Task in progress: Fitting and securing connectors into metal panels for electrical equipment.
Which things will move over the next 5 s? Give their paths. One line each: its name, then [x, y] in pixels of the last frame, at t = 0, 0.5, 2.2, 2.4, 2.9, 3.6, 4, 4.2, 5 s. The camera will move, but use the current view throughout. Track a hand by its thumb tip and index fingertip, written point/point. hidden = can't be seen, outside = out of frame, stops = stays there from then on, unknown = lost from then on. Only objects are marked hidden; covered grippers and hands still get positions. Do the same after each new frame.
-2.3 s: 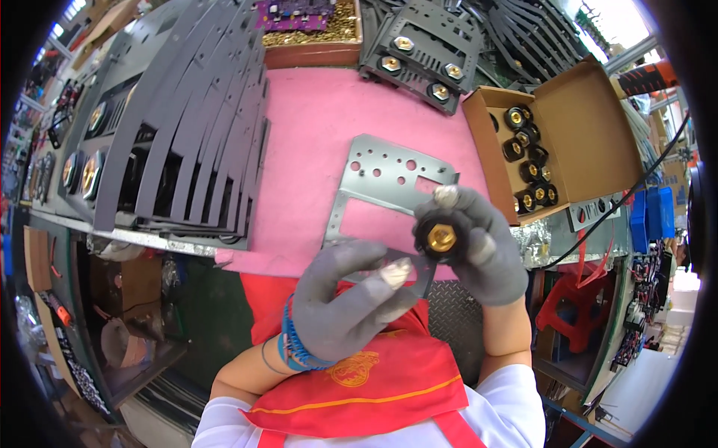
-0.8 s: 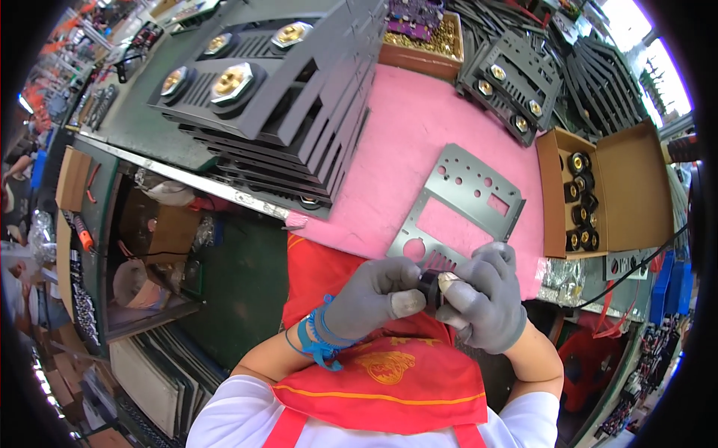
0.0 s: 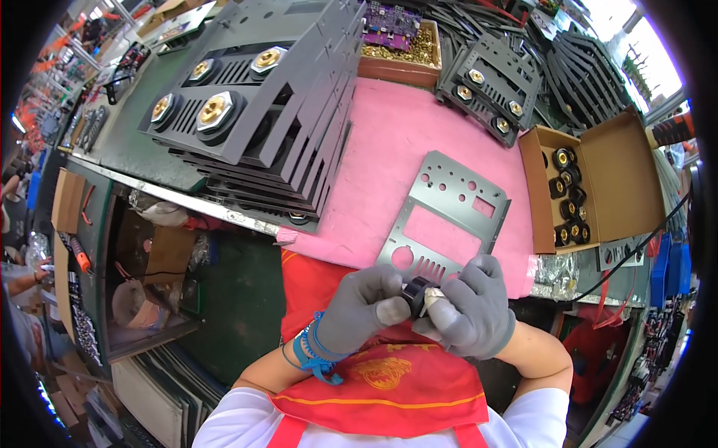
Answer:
grey metal panel with cutouts: [444, 224] [444, 224] [436, 246] [434, 249] [437, 246] [452, 221] [465, 217] [469, 217] [468, 226]
black and brass connector with hex nut: [418, 297] [419, 281] [437, 306] [436, 309] [439, 302] [452, 291] [459, 285] [463, 282] [470, 288]
left hand: [408, 303]/[402, 293] [399, 276]/[411, 273] [412, 304]/[436, 297] [415, 308]/[439, 302] [424, 285]/[442, 287] [451, 255]/[460, 271] [459, 258]/[465, 272] [459, 254]/[469, 267] [464, 267]/[469, 271]
right hand: [419, 316]/[429, 299] [419, 345]/[423, 344] [443, 285]/[458, 268] [441, 289]/[453, 271] [441, 285]/[451, 269] [462, 295]/[455, 283] [461, 301]/[457, 290] [473, 286]/[468, 275] [465, 303]/[464, 285]

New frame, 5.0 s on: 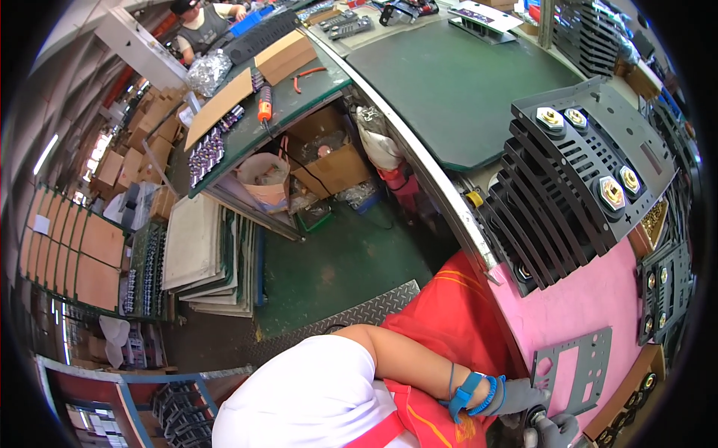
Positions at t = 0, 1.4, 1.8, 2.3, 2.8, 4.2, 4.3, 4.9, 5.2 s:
grey metal panel with cutouts: [572, 375] [558, 378] [560, 375] [556, 375] [563, 377] stops
black and brass connector with hex nut: [536, 418] [531, 419] [528, 414] [523, 418] hidden [551, 415] [551, 415] [551, 415] hidden
black and brass connector with hex nut: hidden hidden hidden [618, 421] [570, 397] [528, 392] [532, 393] [523, 400] [515, 402]
left hand: [544, 400]/[540, 406] [525, 405]/[526, 404] [507, 413]/[533, 401] [524, 411]/[503, 427] [557, 411]/[570, 391] [523, 377]/[531, 384] [524, 377]/[531, 385] [519, 383]/[516, 392] [517, 379]/[509, 403]
right hand: [532, 425]/[543, 413] [526, 442]/outside [518, 435]/[540, 416] [611, 427]/[630, 414] [556, 415]/[588, 394] [557, 401]/[582, 396] [526, 414]/[553, 403] [498, 421]/[532, 406] [507, 418]/[526, 408]

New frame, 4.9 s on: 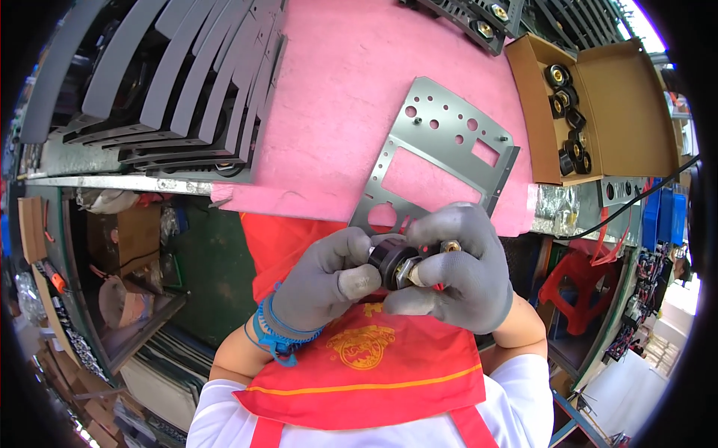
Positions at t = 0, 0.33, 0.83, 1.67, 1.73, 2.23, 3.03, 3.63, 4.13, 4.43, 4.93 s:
grey metal panel with cutouts: [440, 168] [440, 168] [440, 168] [440, 168] [440, 168] [440, 169] [431, 185] [443, 170] [452, 170] [444, 164] [445, 167]
black and brass connector with hex nut: [394, 263] [392, 271] [387, 262] [382, 284] [381, 280] [410, 205] [392, 245] [411, 226] [444, 217] [407, 230] [408, 225]
left hand: [362, 259]/[381, 259] [357, 254]/[391, 271] [357, 266]/[375, 269] [362, 274]/[384, 281] [358, 269]/[389, 277] [345, 236]/[369, 236] [348, 244]/[397, 243] [365, 243]/[409, 239] [366, 237]/[404, 229] [378, 239]/[408, 238] [372, 235]/[406, 232]
right hand: [397, 307]/[406, 268] [402, 295]/[402, 276] [392, 299]/[404, 277] [394, 313]/[403, 294] [391, 309]/[399, 288] [418, 227]/[425, 208] [426, 269]/[423, 239] [424, 271]/[416, 249] [418, 272]/[438, 242] [423, 267]/[412, 241] [427, 247]/[410, 201]

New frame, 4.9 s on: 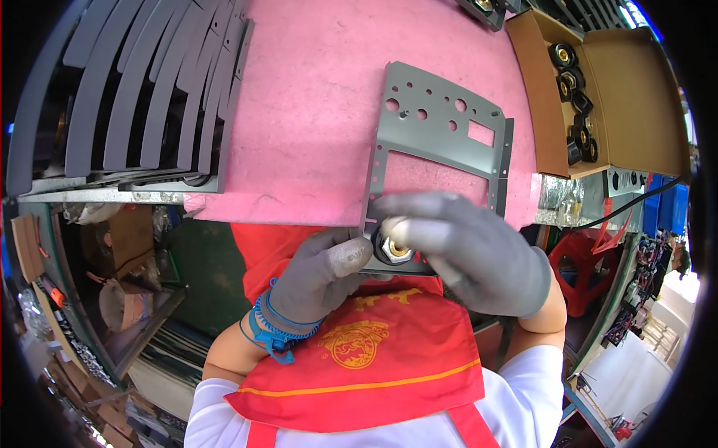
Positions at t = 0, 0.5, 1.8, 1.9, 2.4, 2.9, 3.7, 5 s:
grey metal panel with cutouts: [440, 162] [435, 164] [435, 154] [439, 159] [441, 158] [454, 8] outside outside
black and brass connector with hex nut: hidden [478, 246] hidden hidden hidden hidden outside outside
black and brass connector with hex nut: [394, 245] [388, 237] [387, 240] [393, 246] [413, 165] [427, 88] outside outside
left hand: [357, 242]/[397, 232] [349, 236]/[395, 225] [343, 231]/[390, 226] [346, 233]/[393, 227] [357, 234]/[396, 226] [356, 102]/[379, 95] [323, 98]/[336, 77] [353, 109]/[365, 100]
right hand: [419, 257]/[398, 210] [419, 269]/[401, 196] [414, 261]/[374, 218] [418, 261]/[377, 218] [411, 277]/[371, 234] [443, 140]/[444, 21] [580, 109]/[620, 82] [626, 157]/[623, 145]

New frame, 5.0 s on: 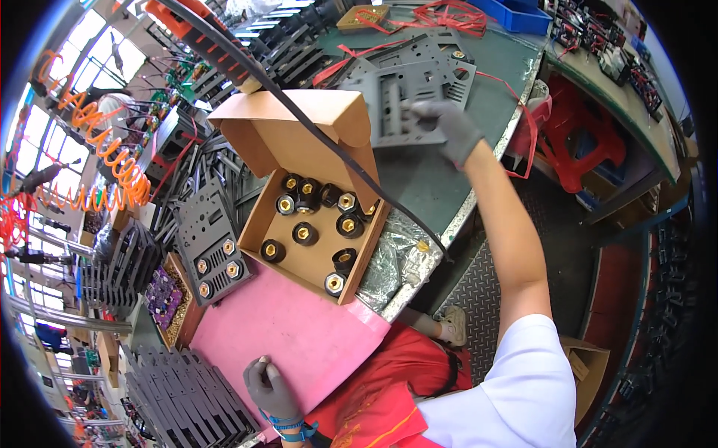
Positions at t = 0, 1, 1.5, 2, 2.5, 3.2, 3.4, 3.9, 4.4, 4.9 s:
grey metal panel with small fittings: [402, 106] [414, 71] [414, 71] hidden hidden hidden hidden hidden hidden hidden
grey metal panel with cutouts: hidden hidden hidden [414, 45] [444, 290] [275, 308] [267, 273] [297, 331] [282, 362] [268, 364]
pair of grey metal panels: hidden hidden hidden hidden [397, 318] [318, 381] [312, 370] [303, 370] [274, 385] [281, 375]
left hand: [269, 371]/[269, 362] [272, 368]/[271, 362] [272, 367]/[269, 360] [271, 369]/[270, 362] [310, 413]/[317, 382] [331, 418]/[351, 404] [340, 418]/[356, 401] [364, 404]/[384, 384] [310, 414]/[327, 400] [303, 423]/[292, 418]
right hand: [415, 106]/[404, 105] [332, 130]/[338, 103] [337, 113]/[328, 119] [443, 46]/[445, 42] [524, 270]/[486, 208] [252, 265]/[264, 258] [260, 214]/[261, 214] [249, 282]/[255, 271] [266, 313]/[270, 305] [289, 317]/[278, 285]

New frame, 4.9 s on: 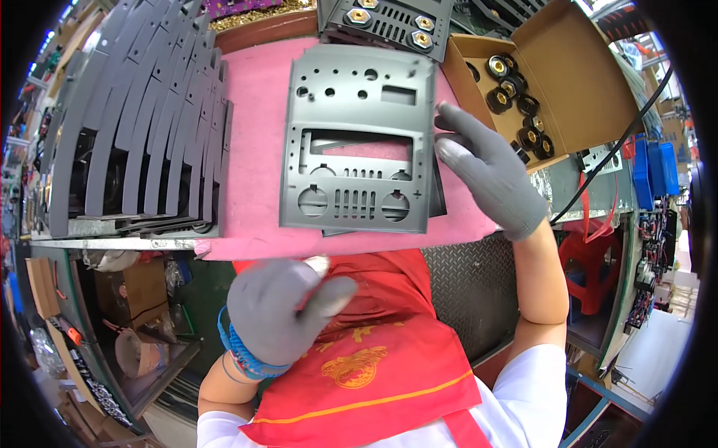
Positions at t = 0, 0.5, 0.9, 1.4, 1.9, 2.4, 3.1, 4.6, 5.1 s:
grey metal panel with cutouts: [359, 143] [359, 143] [359, 143] [359, 143] [359, 143] [359, 143] [359, 143] [348, 179] [351, 173]
black and brass connector with hex nut: [499, 100] [503, 104] [434, 187] [323, 267] [316, 288] [326, 292] [329, 294] [331, 250] [332, 250]
left hand: [344, 272]/[323, 252] [335, 248]/[338, 227] [387, 282]/[359, 239] [281, 299]/[312, 236] [302, 301]/[302, 283] [296, 291]/[324, 280] [304, 298]/[336, 285] [295, 255]/[348, 242] [302, 252]/[350, 238]
right hand: [453, 137]/[454, 101] [495, 106]/[506, 78] [417, 199]/[431, 145] [335, 304]/[341, 232] [333, 316]/[331, 270] [339, 373]/[320, 367] [345, 330]/[341, 302] [362, 277]/[344, 248] [368, 274]/[352, 251]

